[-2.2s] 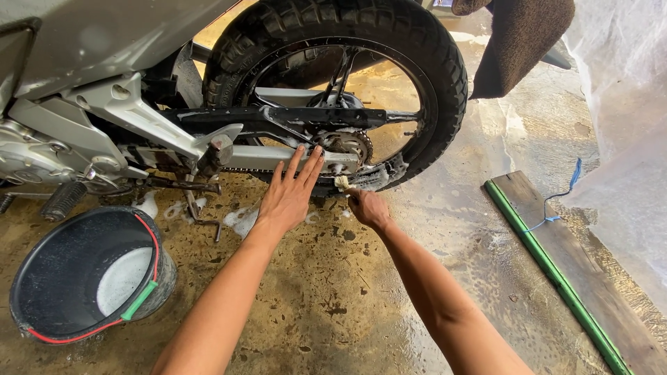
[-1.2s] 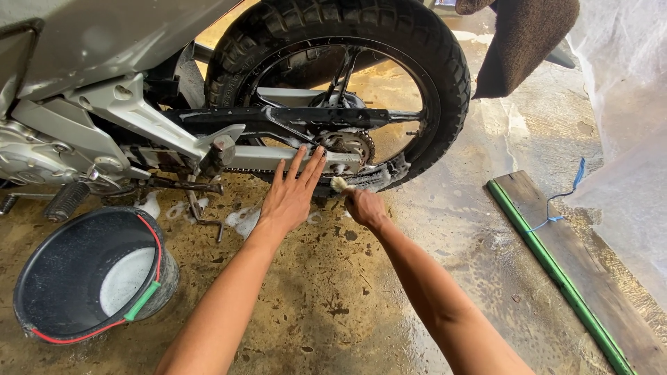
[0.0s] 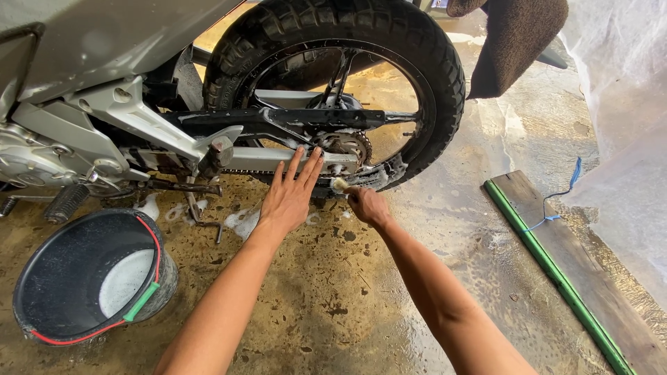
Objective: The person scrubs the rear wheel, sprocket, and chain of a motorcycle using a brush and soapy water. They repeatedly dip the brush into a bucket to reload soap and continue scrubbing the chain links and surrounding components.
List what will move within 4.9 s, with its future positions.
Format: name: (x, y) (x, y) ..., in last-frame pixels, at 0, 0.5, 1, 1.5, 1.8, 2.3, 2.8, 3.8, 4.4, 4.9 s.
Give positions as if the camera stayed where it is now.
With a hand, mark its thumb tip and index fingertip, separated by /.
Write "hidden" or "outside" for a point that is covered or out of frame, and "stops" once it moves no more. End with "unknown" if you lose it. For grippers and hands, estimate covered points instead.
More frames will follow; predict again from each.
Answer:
small scrub brush with pale bristles: (343, 186) (345, 185) (347, 185) (342, 186) (349, 183) (350, 184) (352, 185) (351, 184) (368, 176) (377, 175)
right hand: (351, 199)/(345, 196) (349, 193)/(342, 189) (350, 193)/(343, 190) (349, 196)/(342, 193) (351, 190)/(344, 187) (351, 191)/(344, 187) (354, 194)/(348, 191) (356, 195)/(351, 193) (372, 189)/(367, 185) (375, 192)/(369, 185)

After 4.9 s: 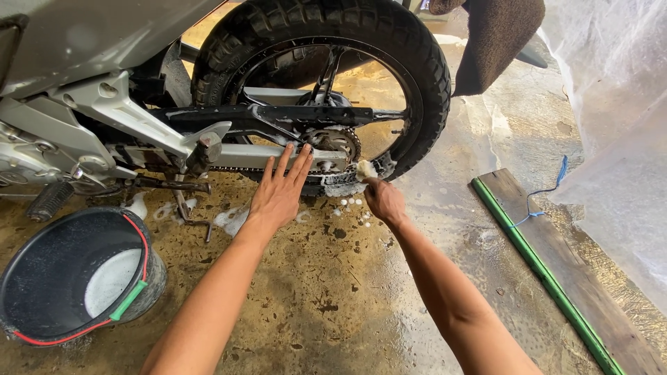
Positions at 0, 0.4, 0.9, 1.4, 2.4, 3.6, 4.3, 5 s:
small scrub brush with pale bristles: (368, 172) (369, 168) (365, 174) (364, 168) (356, 173) (355, 177) stops

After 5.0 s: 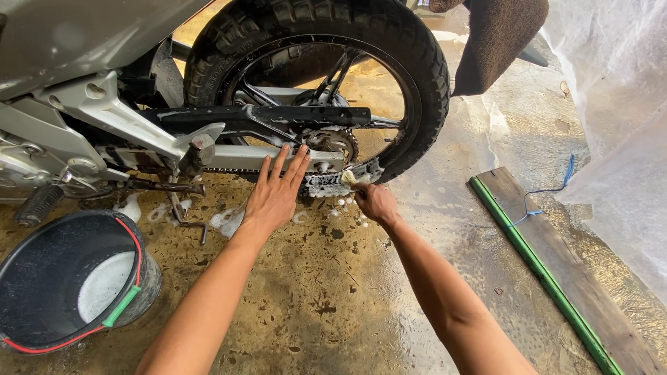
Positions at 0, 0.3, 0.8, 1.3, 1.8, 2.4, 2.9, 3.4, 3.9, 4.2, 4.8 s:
small scrub brush with pale bristles: (351, 180) (355, 178) (360, 173) (357, 176) (354, 175) (355, 178) (362, 173) (367, 172) (375, 172) (375, 174) (384, 165)
right hand: (357, 196)/(352, 191) (361, 191)/(355, 187) (362, 188)/(358, 184) (364, 191)/(357, 186) (359, 192)/(352, 185) (359, 192)/(355, 189) (365, 185)/(359, 181) (371, 188)/(365, 183) (378, 193)/(372, 186) (377, 190)/(373, 186) (392, 184)/(383, 178)

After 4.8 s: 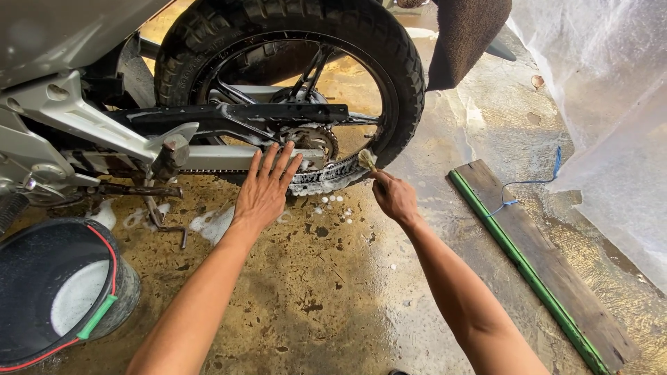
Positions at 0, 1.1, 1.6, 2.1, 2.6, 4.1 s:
small scrub brush with pale bristles: (369, 162) (376, 154) (340, 172) (312, 180) (330, 178) (323, 177)
right hand: (377, 180)/(368, 175) (381, 177)/(373, 169) (346, 188)/(340, 183) (319, 195)/(313, 189) (333, 188)/(328, 184) (322, 185)/(318, 178)

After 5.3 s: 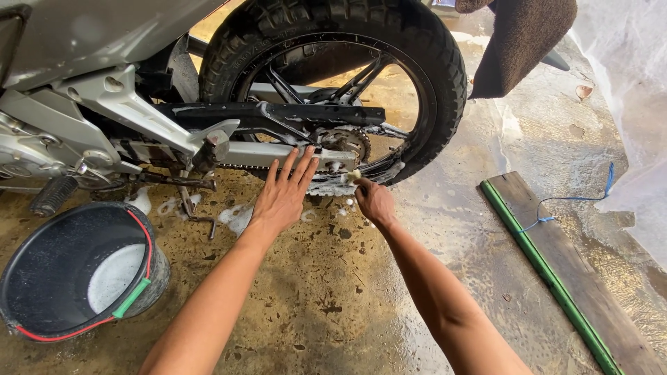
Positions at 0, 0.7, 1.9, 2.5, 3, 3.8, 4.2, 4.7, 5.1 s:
right hand: (358, 190)/(353, 185) (360, 193)/(355, 188) (357, 196)/(351, 191) (363, 189)/(358, 183) (366, 191)/(361, 185) (366, 196)/(360, 190) (366, 191)/(360, 187) (372, 194)/(367, 189) (374, 196)/(368, 190)

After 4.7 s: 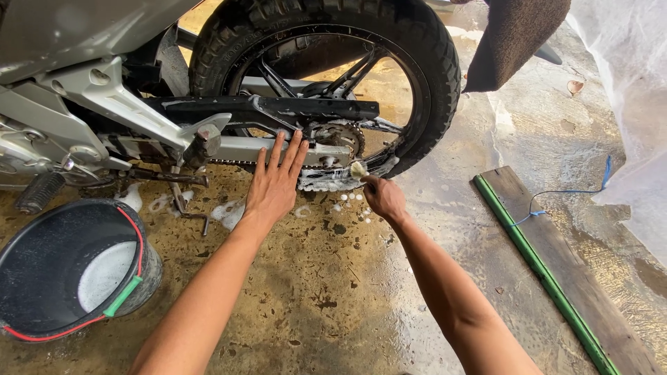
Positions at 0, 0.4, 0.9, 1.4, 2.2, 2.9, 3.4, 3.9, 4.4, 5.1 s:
small scrub brush with pale bristles: (361, 172) (362, 173) (364, 172) (369, 171) (384, 161) (385, 163) (388, 169) (393, 159) (392, 157) (389, 162)
right hand: (367, 189)/(361, 184) (369, 190)/(363, 185) (371, 190)/(365, 185) (375, 188)/(369, 183) (387, 184)/(380, 178) (389, 184)/(384, 179) (395, 183)/(389, 180) (400, 182)/(394, 172) (396, 180)/(388, 172) (393, 182)/(387, 175)

